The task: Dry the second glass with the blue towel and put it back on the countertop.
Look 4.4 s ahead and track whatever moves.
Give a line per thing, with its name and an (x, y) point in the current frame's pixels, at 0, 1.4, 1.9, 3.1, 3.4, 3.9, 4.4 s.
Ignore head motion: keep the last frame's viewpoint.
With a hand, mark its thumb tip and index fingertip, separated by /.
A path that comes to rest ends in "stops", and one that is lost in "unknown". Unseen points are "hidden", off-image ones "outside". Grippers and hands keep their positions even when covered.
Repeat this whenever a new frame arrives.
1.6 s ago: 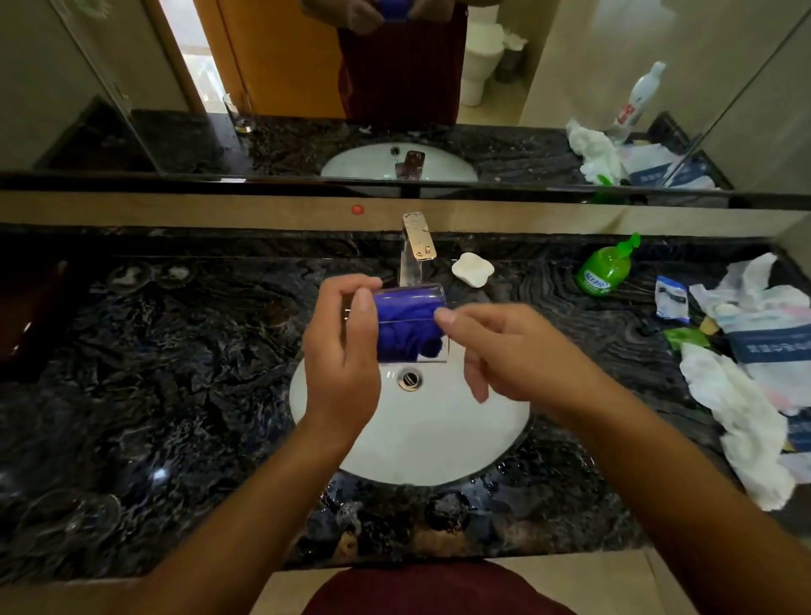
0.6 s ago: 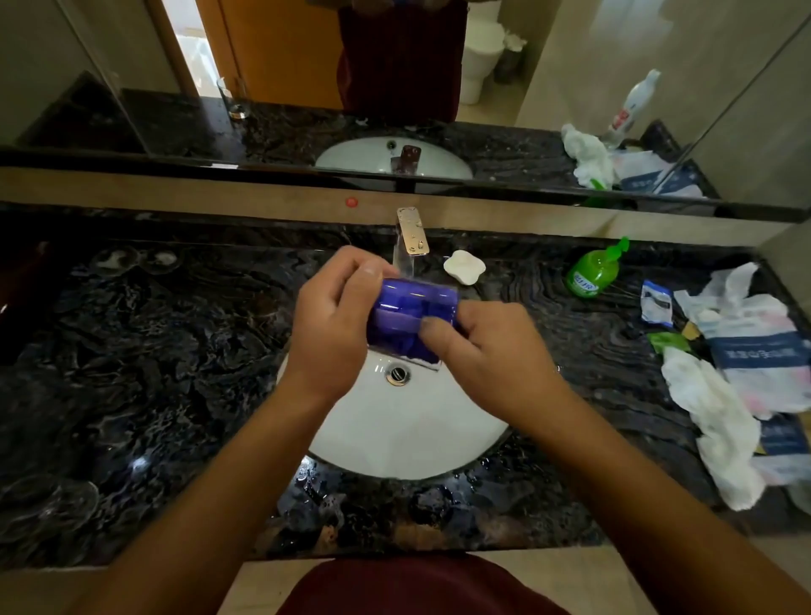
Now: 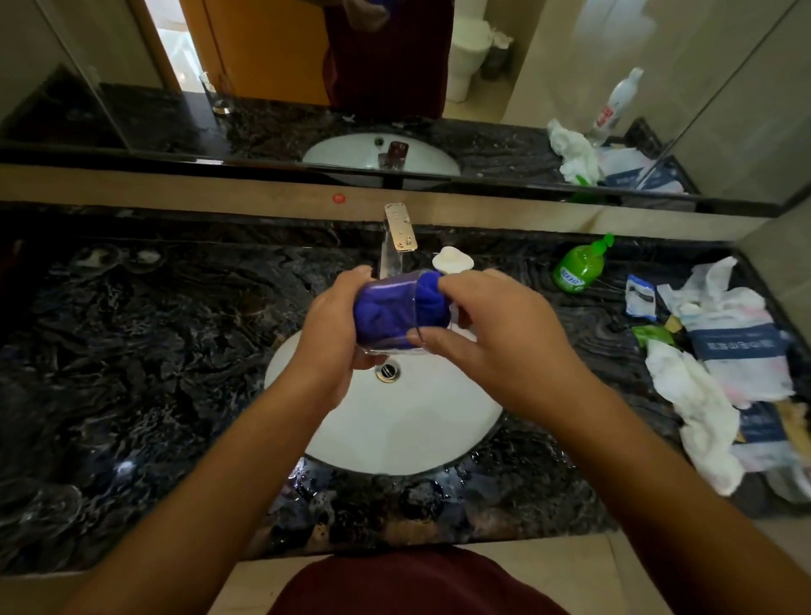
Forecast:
clear drinking glass: (388, 314) (381, 299) (378, 315) (225, 497) (140, 539) (110, 520) (121, 511)
blue towel: (403, 309) (472, 374) (393, 387) (361, 461) (339, 443) (273, 457) (237, 473)
left hand: (366, 268)/(389, 287) (325, 270)/(373, 285) (313, 292)/(359, 302) (174, 557)/(199, 503) (74, 598)/(93, 549) (55, 553)/(59, 525) (77, 545)/(75, 515)
right hand: (408, 331)/(425, 314) (460, 337)/(434, 284) (371, 364)/(380, 289) (339, 434)/(315, 431) (326, 402)/(299, 407) (251, 403)/(246, 420) (211, 428)/(200, 442)

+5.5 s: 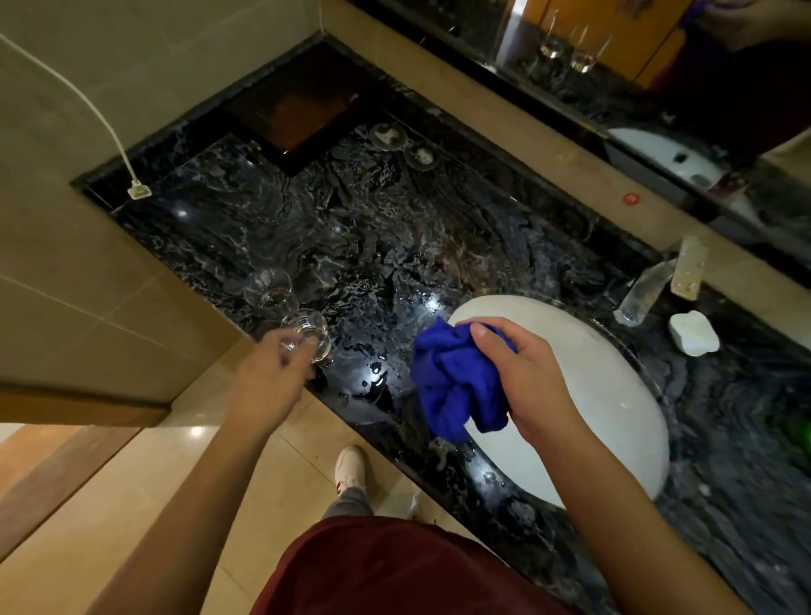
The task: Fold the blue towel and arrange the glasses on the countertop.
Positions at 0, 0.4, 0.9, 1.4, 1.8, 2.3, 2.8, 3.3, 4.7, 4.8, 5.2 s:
blue towel: (459, 378) (486, 373) (518, 403) (434, 327) (398, 294) (410, 294) (395, 320) (385, 309) (387, 319) stops
left hand: (314, 335)/(305, 337) (493, 374)/(473, 378) (526, 359)/(521, 357) (479, 266)/(431, 302) (415, 228)/(423, 255) (379, 251)/(370, 261) (377, 263)/(369, 276) (359, 268)/(344, 283) (260, 276)/(260, 250) (247, 294)/(242, 250) (265, 313)/(261, 250)
right hand: (476, 329)/(460, 328) (532, 324)/(506, 302) (561, 399)/(542, 389) (463, 360)/(439, 368) (428, 282)/(414, 280) (451, 292)/(462, 320) (431, 321)/(430, 321) (418, 327)/(424, 327) (373, 352)/(394, 312) (341, 361)/(367, 309) (287, 358)/(322, 300)

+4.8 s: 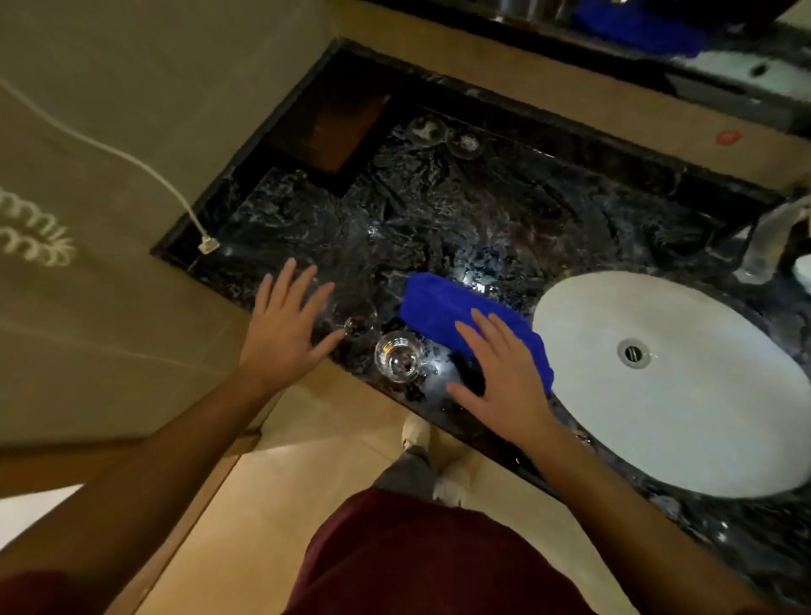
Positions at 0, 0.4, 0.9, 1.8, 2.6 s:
clear drinking glass: (400, 356) (400, 356) (408, 342) (474, 110) (472, 115)
clear drinking glass: (357, 321) (357, 321) (371, 311) (417, 103) (436, 118)
left hand: (340, 328)/(324, 284) (358, 342)/(340, 280) (364, 333)/(363, 279) (420, 108)/(412, 61) (436, 122)/(432, 79)
right hand: (447, 379)/(462, 321) (389, 383)/(410, 319) (392, 364)/(424, 321) (455, 118)/(499, 92) (454, 124)/(496, 97)

